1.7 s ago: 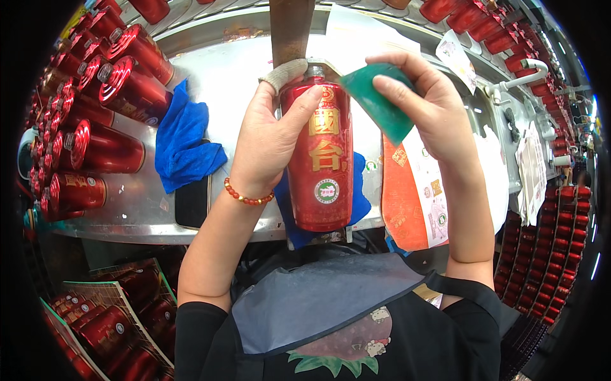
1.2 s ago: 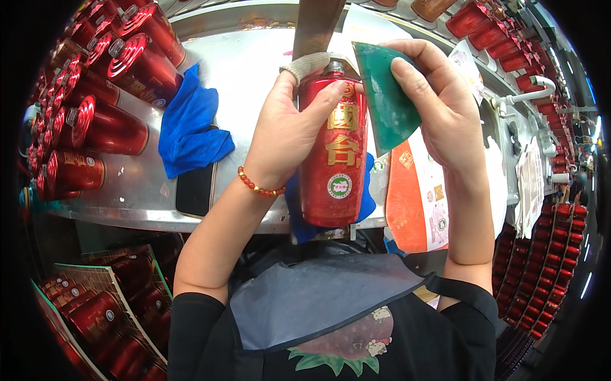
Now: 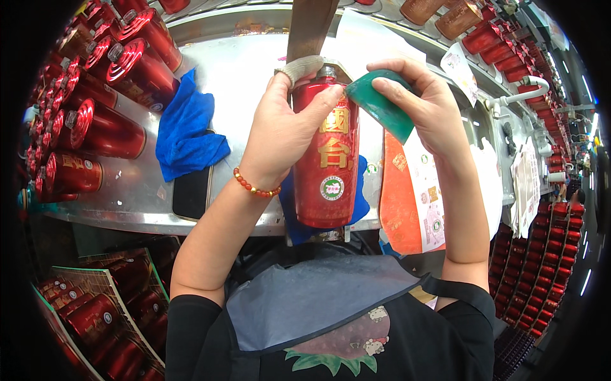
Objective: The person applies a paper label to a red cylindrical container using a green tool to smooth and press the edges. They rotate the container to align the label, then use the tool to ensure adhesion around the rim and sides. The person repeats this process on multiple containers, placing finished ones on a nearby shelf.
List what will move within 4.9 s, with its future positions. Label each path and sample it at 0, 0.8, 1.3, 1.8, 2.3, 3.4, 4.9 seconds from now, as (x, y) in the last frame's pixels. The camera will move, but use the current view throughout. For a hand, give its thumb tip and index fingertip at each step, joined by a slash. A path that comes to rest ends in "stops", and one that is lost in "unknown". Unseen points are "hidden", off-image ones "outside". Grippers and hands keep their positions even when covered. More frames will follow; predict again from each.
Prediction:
red bottle with gold lettering: (326, 151) (326, 151) (326, 152) (326, 152) (325, 152) (324, 151) (321, 139)
green plastic scraper: (384, 103) (393, 115) (376, 137) (381, 141) (377, 155) (371, 160) (320, 235)
left hand: (339, 88)/(322, 69) (331, 82)/(320, 69) (322, 79)/(323, 69) (321, 86)/(316, 73) (327, 103)/(311, 79) (326, 113)/(306, 76) (326, 208)/(288, 121)
right hand: (376, 83)/(368, 71) (385, 71)/(368, 78) (345, 89)/(353, 91) (351, 97)/(351, 90) (348, 112)/(347, 92) (344, 112)/(344, 90) (342, 232)/(329, 227)

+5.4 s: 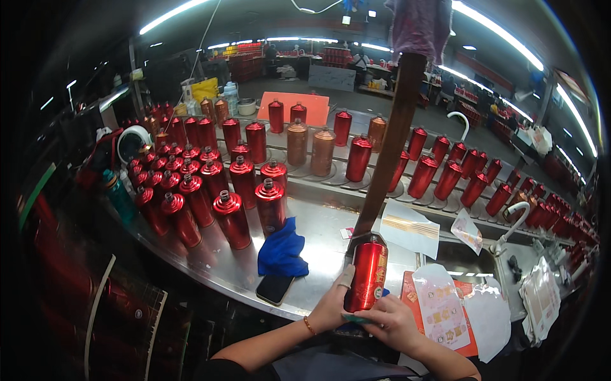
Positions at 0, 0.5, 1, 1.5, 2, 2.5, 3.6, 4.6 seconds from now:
green plastic scraper: (354, 317) (373, 290) (343, 309) (341, 315) (410, 284) (391, 297) (374, 292) (397, 236)
left hand: (367, 310)/(351, 265) (367, 310)/(353, 267) (360, 310)/(347, 269) (362, 310)/(347, 269) (363, 313)/(349, 271) (358, 315)/(345, 270) (364, 311)/(352, 270) (355, 323)/(350, 279)
right hand: (364, 326)/(355, 314) (373, 303)/(367, 291) (354, 318)/(349, 309) (352, 321)/(346, 313) (408, 279)/(414, 279) (393, 291)/(394, 287) (388, 306)/(379, 290) (389, 253)/(386, 245)

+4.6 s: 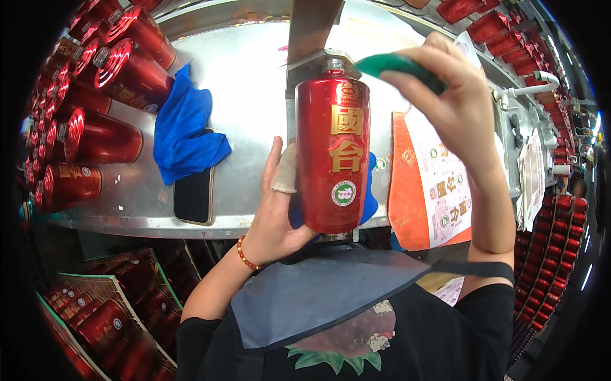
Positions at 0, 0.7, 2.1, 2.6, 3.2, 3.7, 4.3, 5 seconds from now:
green plastic scraper: (396, 69) (392, 52) (324, 271) (413, 220) (446, 194) (430, 148) (340, 161) (407, 105)
crumpled blue cloth: (186, 131) (186, 131) (197, 118) (218, 104) (279, 96) (343, 102) (185, 126) (185, 126)
left hand: (329, 220)/(303, 149) (323, 224)/(305, 155) (212, 138)/(196, 106) (238, 93)/(238, 81) (372, 118)/(368, 92) (327, 89)/(333, 68) (278, 137)/(283, 101) (283, 175)/(288, 127)
right hand: (380, 104)/(372, 88) (383, 73)/(383, 55) (350, 227)/(341, 223) (400, 239)/(400, 220) (443, 196)/(445, 186) (423, 161)/(428, 143) (381, 152)/(362, 126) (393, 154)/(375, 130)

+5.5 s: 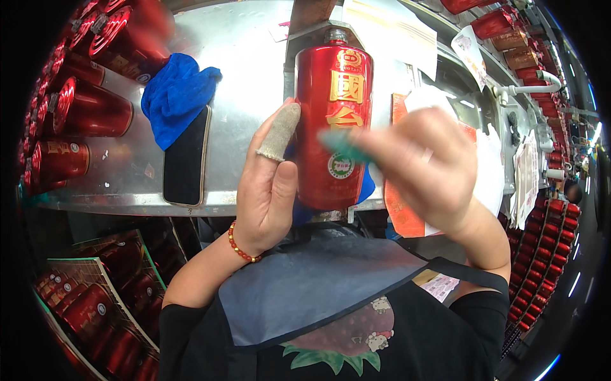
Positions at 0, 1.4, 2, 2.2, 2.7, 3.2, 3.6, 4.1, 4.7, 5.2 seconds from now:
green plastic scraper: (344, 145) (378, 53) (386, 88) (374, 94) (417, 82) (409, 103) (389, 129) (371, 171) (396, 172) (446, 100)
left hand: (289, 163)/(293, 107) (330, 184)/(303, 111) (330, 197)/(297, 112) (325, 192)/(297, 112) (358, 194)/(339, 100) (341, 215)/(292, 103) (333, 187)/(292, 101) (337, 183)/(312, 106) (332, 188)/(291, 106) (328, 190)/(339, 141)
right hand: (382, 165)/(369, 135) (368, 75)/(366, 51) (393, 116)/(382, 91) (387, 118)/(372, 95) (414, 85)/(420, 70) (399, 111)/(398, 96) (387, 167)/(373, 143) (371, 195)/(352, 178) (374, 203)/(369, 188) (450, 90)/(445, 82)

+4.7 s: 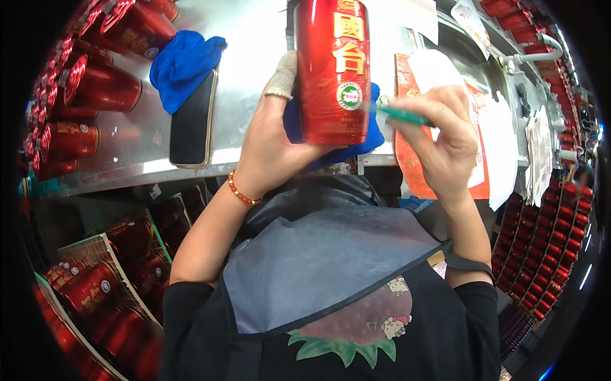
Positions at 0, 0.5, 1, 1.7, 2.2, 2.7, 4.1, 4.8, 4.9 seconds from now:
red bottle with gold lettering: (333, 69) (327, 71) (322, 74) (330, 71) (334, 65) stops
green plastic scraper: (403, 115) (451, 65) (430, 40) (474, 44) (459, 101) (395, 230) (398, 221) (404, 195) (409, 190)
thin gold decal strip: hidden hidden hidden (441, 8) (419, 185) hidden (334, 166) (342, 137) (346, 137)
left hand: (339, 140)/(295, 63) (336, 146)/(342, 87) (331, 151)/(304, 70) (346, 155)/(308, 53) (398, 191)/(411, 161) (371, 189)/(375, 162) (335, 179)/(342, 124) (312, 142)/(309, 101) (314, 144)/(310, 104)
right hand: (383, 151)/(376, 130) (454, 54)/(448, 49) (422, 20)/(426, 33) (475, 13)/(475, 13) (443, 197)/(443, 183) (369, 193)/(359, 160) (359, 184)/(353, 172) (365, 147)/(374, 144) (370, 141)/(379, 142)

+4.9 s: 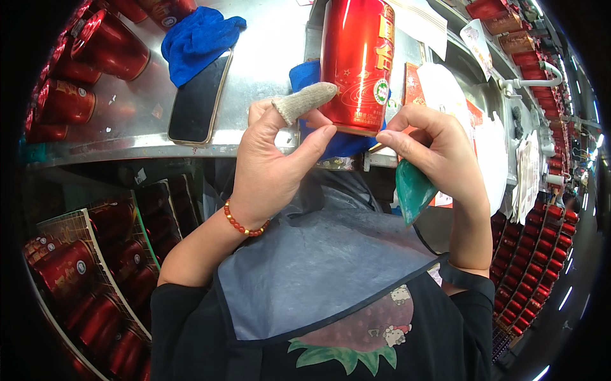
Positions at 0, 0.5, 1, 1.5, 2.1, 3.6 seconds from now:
green plastic scraper: (414, 190) (424, 185) (423, 186) (423, 186) (425, 184) (444, 188)
thin gold decal strip: (358, 131) (360, 131) (361, 131) (360, 130) (363, 130) (370, 135)
left hand: (326, 135)/(328, 94) (323, 129)/(321, 95) (324, 127)/(320, 93) (303, 126)/(294, 92) (309, 155)/(321, 128) (344, 141)/(319, 72)
right hand: (381, 138)/(389, 141) (388, 134)/(393, 140) (389, 134)/(393, 141) (389, 135)/(395, 143) (393, 135)/(396, 140) (420, 143)/(423, 150)

